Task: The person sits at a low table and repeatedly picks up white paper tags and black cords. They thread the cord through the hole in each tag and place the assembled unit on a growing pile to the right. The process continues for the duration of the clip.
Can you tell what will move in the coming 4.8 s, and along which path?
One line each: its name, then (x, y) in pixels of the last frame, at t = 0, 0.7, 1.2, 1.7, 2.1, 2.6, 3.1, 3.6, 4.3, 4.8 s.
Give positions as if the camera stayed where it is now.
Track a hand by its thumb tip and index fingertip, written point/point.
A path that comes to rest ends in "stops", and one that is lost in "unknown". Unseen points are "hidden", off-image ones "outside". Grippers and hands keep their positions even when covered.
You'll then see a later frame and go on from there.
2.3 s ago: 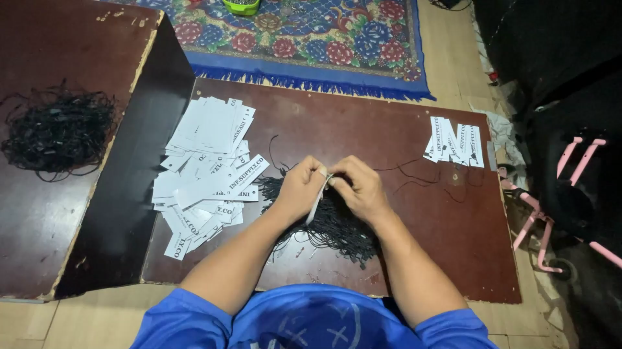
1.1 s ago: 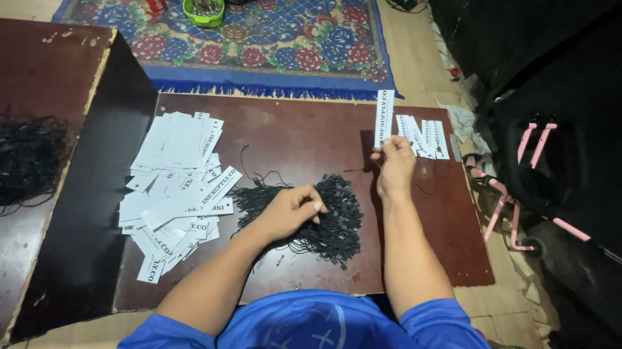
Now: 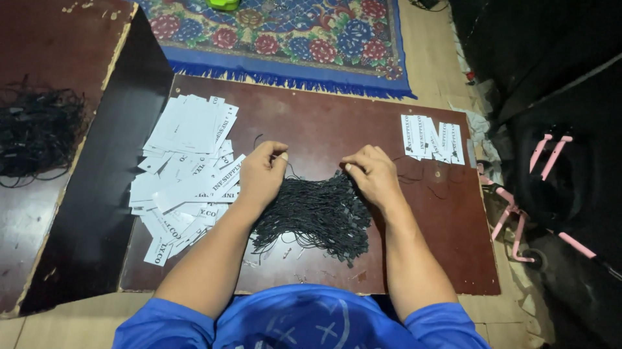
black cord: hidden (322, 177) (318, 174) (313, 172) (317, 175) (322, 160) (320, 149) (321, 161) (325, 166) (325, 169)
left hand: (283, 157)/(286, 151) (302, 180)/(302, 175) (302, 165)/(299, 165) (311, 176)/(315, 166) (314, 181)/(317, 175) (298, 164)/(297, 166) (275, 150)/(271, 151) (287, 160)/(295, 152) (311, 177)/(318, 156) (311, 177)/(319, 159)
right hand: (347, 166)/(343, 161) (344, 163)/(341, 157) (333, 167)/(330, 160) (311, 180)/(310, 176) (327, 169)/(325, 169) (346, 157)/(343, 158) (368, 148)/(366, 149) (356, 157)/(356, 154) (313, 181)/(314, 182) (317, 177)/(320, 180)

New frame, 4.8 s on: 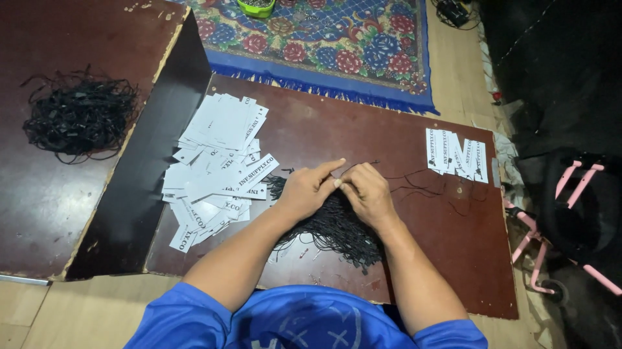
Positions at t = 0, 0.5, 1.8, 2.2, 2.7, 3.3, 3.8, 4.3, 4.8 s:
white printed paper tag: hidden hidden (250, 128) (247, 121) (244, 112) (276, 129) (316, 158) (333, 185) (330, 187)
left hand: (333, 181)/(343, 164) (295, 144)/(292, 134) (242, 143)/(234, 137) (240, 138)/(238, 139) (236, 134)/(238, 134) (268, 142)/(268, 136) (306, 171)/(309, 163) (330, 189)/(344, 165) (334, 187)/(341, 164)
right hand: (340, 181)/(342, 185) (351, 173)/(351, 175) stops

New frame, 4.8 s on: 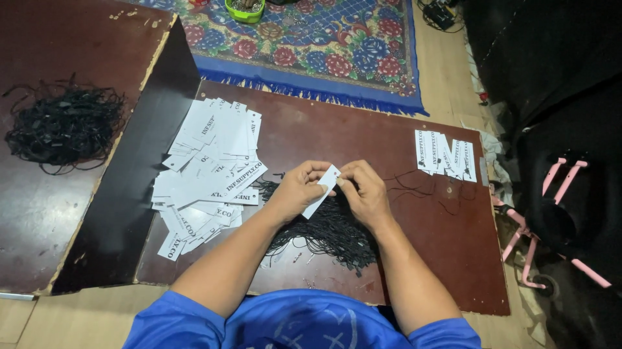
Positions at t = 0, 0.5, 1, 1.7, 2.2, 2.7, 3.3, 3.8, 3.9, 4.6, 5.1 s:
black cord: (340, 176) (338, 177) (341, 175) (335, 181) (331, 183) (321, 165) (384, 173) (389, 171) (391, 171) (380, 169) hidden
white printed paper tag: (322, 191) (320, 186) (325, 192) (320, 206) (330, 179) (368, 139) (406, 132) (442, 151) (443, 150) (435, 151) (435, 151)
left hand: (326, 190)/(332, 167) (331, 187)/(330, 166) (325, 182)/(334, 170) (329, 181)/(331, 186) (316, 176)/(319, 179) (278, 152)/(278, 153) (330, 193)/(335, 182) (310, 170)/(314, 164) stops
right hand: (339, 177)/(340, 180) (340, 177)/(341, 180) (340, 177)/(341, 180) (334, 184)/(336, 188) (341, 182)/(342, 181) (369, 163)/(369, 166) (406, 158)/(406, 155) (431, 168)/(432, 164) (435, 168)/(438, 164) (402, 161)/(402, 155) (359, 176)/(358, 172)

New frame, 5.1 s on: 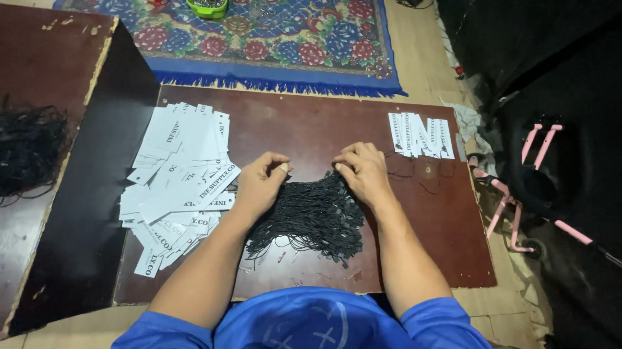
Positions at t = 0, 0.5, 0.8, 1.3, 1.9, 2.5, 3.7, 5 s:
black cord: hidden (313, 181) (315, 179) (313, 176) (316, 171) (315, 156) (311, 178) (310, 171)
left hand: (282, 166)/(288, 161) (291, 171)/(298, 165) (293, 173)/(298, 168) (310, 188)/(311, 165) (303, 179)/(300, 181) (275, 161)/(276, 162) (305, 182)/(303, 151) (203, 144)/(199, 146)
right hand: (337, 167)/(336, 163) (329, 176)/(327, 171) (329, 175)/(334, 172) (321, 174)/(324, 177) (331, 165)/(332, 165) (355, 154)/(356, 152) (302, 190)/(301, 185) (321, 168)/(320, 171)

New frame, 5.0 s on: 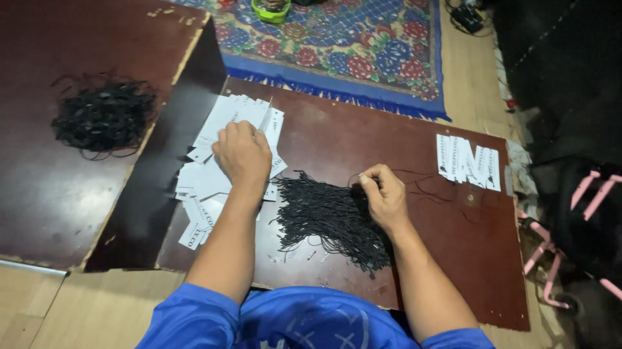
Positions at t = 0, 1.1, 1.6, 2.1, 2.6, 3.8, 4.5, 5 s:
black cord: (354, 177) (358, 176) (362, 179) (364, 173) (365, 172) (353, 182) (342, 152) (386, 170)
white printed paper tag: (265, 118) (347, 166) (351, 182) (348, 190) (347, 193) (339, 192) (397, 139) (419, 134)
left hand: (257, 135)/(254, 137) (345, 190)/(339, 153) (349, 188)/(350, 176) (349, 183)/(358, 168) (350, 185)/(360, 167) (347, 178)/(347, 181) (289, 144)/(292, 144) (316, 155)/(319, 159)
right hand: (365, 176)/(364, 179) (363, 175)/(364, 180) (361, 177)/(362, 184) (369, 173)/(370, 179) (369, 171)/(369, 178) (357, 184)/(354, 180) (394, 166)/(394, 166) (416, 161)/(417, 159)

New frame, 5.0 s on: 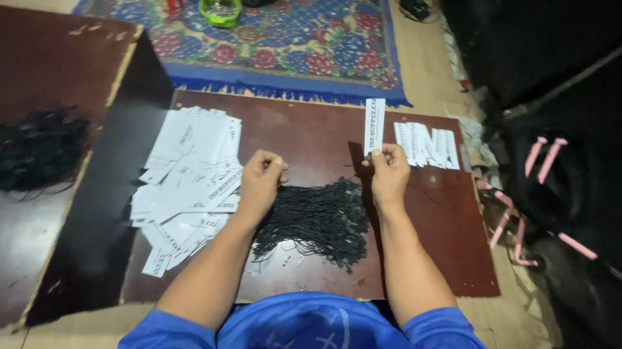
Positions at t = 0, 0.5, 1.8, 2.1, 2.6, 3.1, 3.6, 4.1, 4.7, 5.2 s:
black cord: (350, 165) (374, 164) hidden hidden hidden hidden hidden hidden hidden hidden
white printed paper tag: (374, 126) (422, 140) (416, 143) stops
black cord: hidden hidden hidden hidden (335, 179) (324, 180) (326, 172) (313, 163) (316, 188) (313, 183)
left hand: (278, 159)/(281, 163) (278, 161)/(280, 164) (285, 166)/(287, 168) (288, 168)/(288, 170) (293, 173)/(292, 173) (312, 184)/(314, 164) (312, 184)/(311, 181) (275, 162)/(279, 159) (311, 189)/(311, 158) (309, 185)/(311, 164)
right hand: (376, 152)/(377, 149) (427, 159)/(428, 153) (344, 179)/(342, 174) (341, 175)/(339, 171) (339, 177)/(346, 175) (333, 177)/(330, 173) (344, 167)/(343, 163) (353, 167)/(352, 163) (311, 195)/(305, 188) (309, 192)/(307, 192)

